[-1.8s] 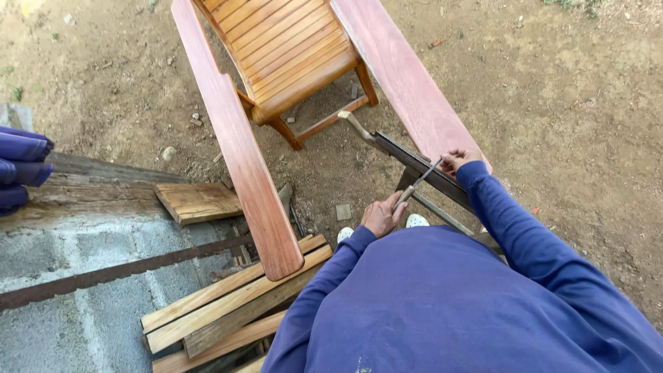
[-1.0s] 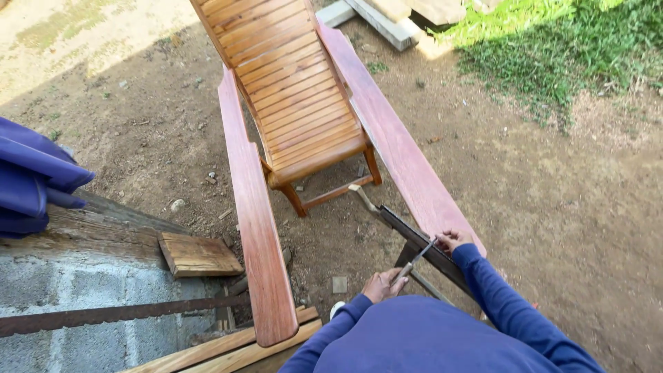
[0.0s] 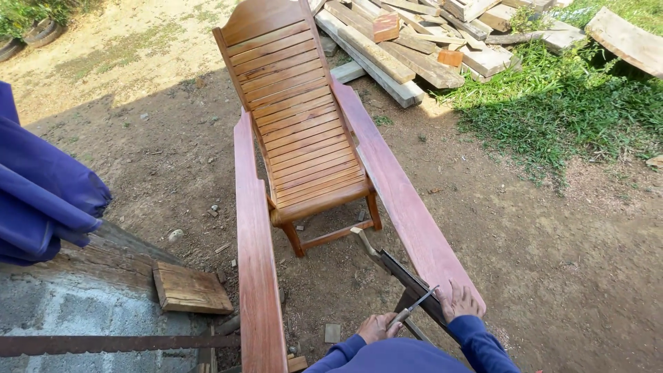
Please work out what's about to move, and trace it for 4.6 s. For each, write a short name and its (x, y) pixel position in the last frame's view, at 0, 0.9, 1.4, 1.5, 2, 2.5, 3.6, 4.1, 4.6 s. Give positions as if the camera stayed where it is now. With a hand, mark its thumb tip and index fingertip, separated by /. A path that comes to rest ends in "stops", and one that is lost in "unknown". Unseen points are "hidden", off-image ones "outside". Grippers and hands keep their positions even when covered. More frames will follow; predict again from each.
metal file with wooden handle: (411, 308) (414, 310) (415, 304) (415, 305) (414, 306) (422, 299) (414, 311) (414, 312) (424, 303)
left hand: (402, 324)/(400, 318) (405, 325)/(403, 318) (403, 322)/(407, 301) (405, 319)/(411, 300) (402, 324)/(407, 305) (411, 315)/(418, 299) (400, 328)/(407, 311) (400, 329)/(406, 311) (416, 316)/(422, 303)
right hand: (437, 292)/(453, 278) (439, 287)/(443, 274) (437, 289)/(438, 278) (437, 289)/(437, 279) (440, 287)/(438, 279) (448, 289)/(447, 275) (440, 295)/(436, 291) (439, 293)/(436, 292) (438, 292)/(452, 280)

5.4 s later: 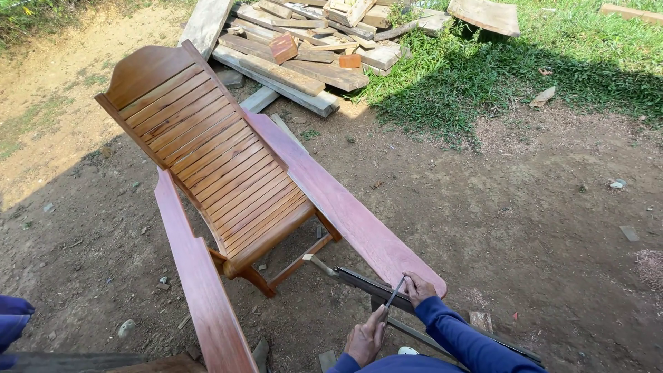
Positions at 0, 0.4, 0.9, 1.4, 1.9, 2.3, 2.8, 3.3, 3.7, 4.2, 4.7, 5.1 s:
left hand: (383, 322)/(384, 305) (390, 309)/(392, 294) (390, 313)/(390, 297) (382, 325)/(381, 304) (388, 313)/(389, 297) (383, 322)/(385, 304) (383, 325)/(382, 305) (382, 327)/(383, 305) (386, 320)/(387, 300) (389, 321)/(390, 300) (387, 320)/(387, 298) (382, 326)/(382, 304)

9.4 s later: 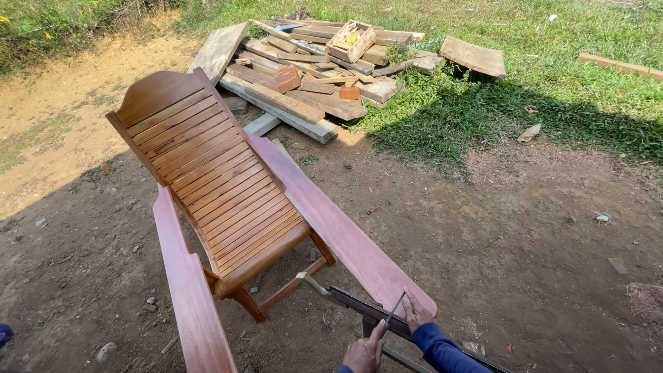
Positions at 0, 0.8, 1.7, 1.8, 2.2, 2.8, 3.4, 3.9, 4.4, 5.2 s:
left hand: (383, 340)/(383, 317) (378, 349)/(376, 322) (381, 342)/(380, 318) (381, 343)/(380, 319) (380, 344)/(381, 319) (381, 343)/(380, 318) (382, 344)/(383, 319) (383, 350)/(384, 324) (376, 352)/(377, 326) (377, 348)/(379, 322)

